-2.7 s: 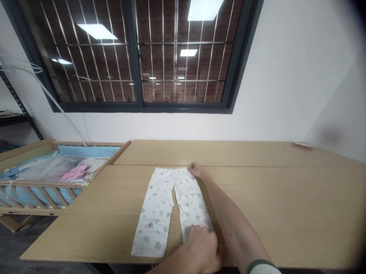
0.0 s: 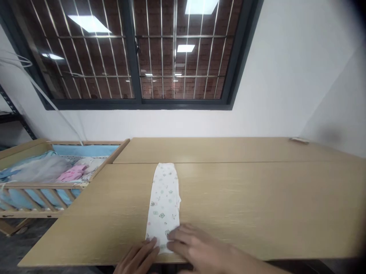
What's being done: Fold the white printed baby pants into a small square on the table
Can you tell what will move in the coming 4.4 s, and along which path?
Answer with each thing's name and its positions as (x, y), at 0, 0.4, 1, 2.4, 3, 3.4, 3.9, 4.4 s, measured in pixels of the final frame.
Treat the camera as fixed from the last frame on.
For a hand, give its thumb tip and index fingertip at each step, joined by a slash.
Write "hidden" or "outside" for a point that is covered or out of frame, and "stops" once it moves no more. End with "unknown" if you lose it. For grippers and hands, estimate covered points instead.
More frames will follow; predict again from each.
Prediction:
white printed baby pants: (164, 205) (170, 206) (168, 189) (167, 185) (167, 180) stops
right hand: (174, 268)/(166, 246) (185, 236)/(177, 234) (173, 168)/(171, 166) (177, 210)/(174, 195) (177, 173)/(177, 174) (177, 172)/(177, 166) (169, 183)/(166, 173) (174, 186)/(172, 172)

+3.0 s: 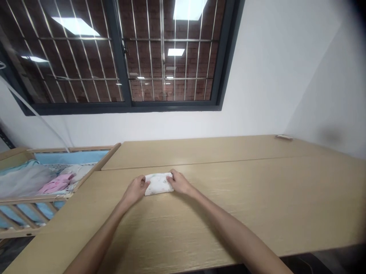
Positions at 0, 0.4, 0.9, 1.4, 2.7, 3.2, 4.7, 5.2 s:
white printed baby pants: (158, 183) (159, 183) (158, 182) (160, 181) (159, 184) (161, 186) outside outside
left hand: (150, 181)/(147, 184) (150, 179)/(146, 173) (160, 188)/(155, 176) (158, 192)/(156, 178) (176, 206)/(172, 195) (174, 204)/(170, 191) unknown
right hand: (168, 176)/(168, 177) (168, 175)/(168, 169) (160, 187)/(157, 176) (166, 190)/(163, 175) (153, 187)/(146, 180) (159, 177)/(156, 170) outside outside

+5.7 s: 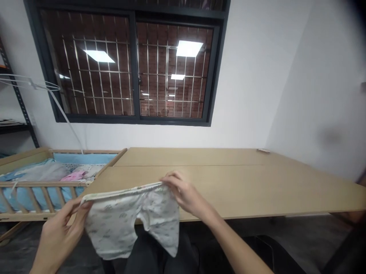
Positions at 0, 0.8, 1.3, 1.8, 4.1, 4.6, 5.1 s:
white printed baby pants: (135, 217) (164, 202) (165, 196) (164, 191) (153, 198) (157, 184) (160, 187)
right hand: (168, 185)/(158, 182) (178, 166)/(176, 166) (177, 168)/(175, 166) (175, 167)/(176, 166) (153, 169)/(151, 165) (159, 206)/(158, 202) (169, 207)/(167, 209)

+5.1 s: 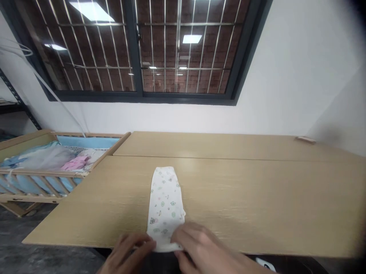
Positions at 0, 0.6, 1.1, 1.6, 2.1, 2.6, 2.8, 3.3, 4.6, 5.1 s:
white printed baby pants: (166, 207) (166, 186) (167, 183) (165, 186) (165, 188) (166, 180) (165, 176) (166, 174) (167, 171) (167, 175)
left hand: (140, 255)/(154, 243) (159, 163)/(160, 166) (175, 214)/(171, 200) (170, 218)/(168, 200) (159, 208)/(162, 200) (156, 186)/(157, 185) (157, 176)/(155, 177) (160, 170)/(156, 161) (159, 174)/(158, 164) (172, 189)/(174, 179)
right hand: (179, 249)/(175, 251) (171, 167)/(171, 165) (155, 193)/(147, 179) (155, 186)/(150, 177) (162, 175)/(159, 166) (177, 187)/(171, 183) (175, 174)/(175, 173) (174, 169)/(176, 158) (172, 159)/(174, 154) (163, 166)/(160, 161)

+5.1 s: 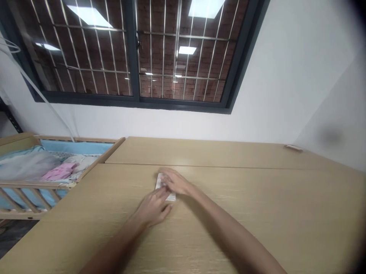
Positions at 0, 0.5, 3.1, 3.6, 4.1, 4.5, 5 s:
white printed baby pants: (165, 187) (166, 187) hidden (171, 227) (170, 221) (171, 211) (173, 204)
left hand: (171, 203)/(173, 192) (176, 211)/(175, 195) unknown
right hand: (162, 177)/(157, 171) (166, 182)/(160, 175) outside (202, 172)/(195, 170) (193, 178)/(189, 173) (190, 169)/(188, 167) (189, 168)/(189, 168)

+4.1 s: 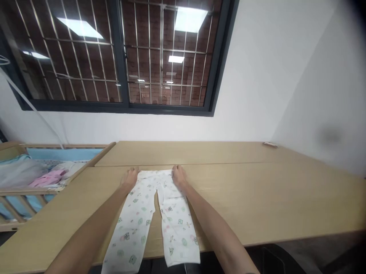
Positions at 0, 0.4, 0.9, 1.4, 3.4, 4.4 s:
white printed baby pants: (156, 213) (157, 205) (159, 199) (158, 199) (142, 203) (149, 209)
left hand: (140, 174)/(137, 171) (144, 169)/(141, 166) (188, 203)/(179, 206) (188, 224)/(185, 232) (136, 250)/(136, 233) (125, 261)/(138, 254)
right hand: (176, 173)/(173, 170) (175, 166)/(173, 165) (174, 166)/(174, 166) (173, 163)/(175, 161) (143, 172)/(140, 164) (159, 255)/(149, 250)

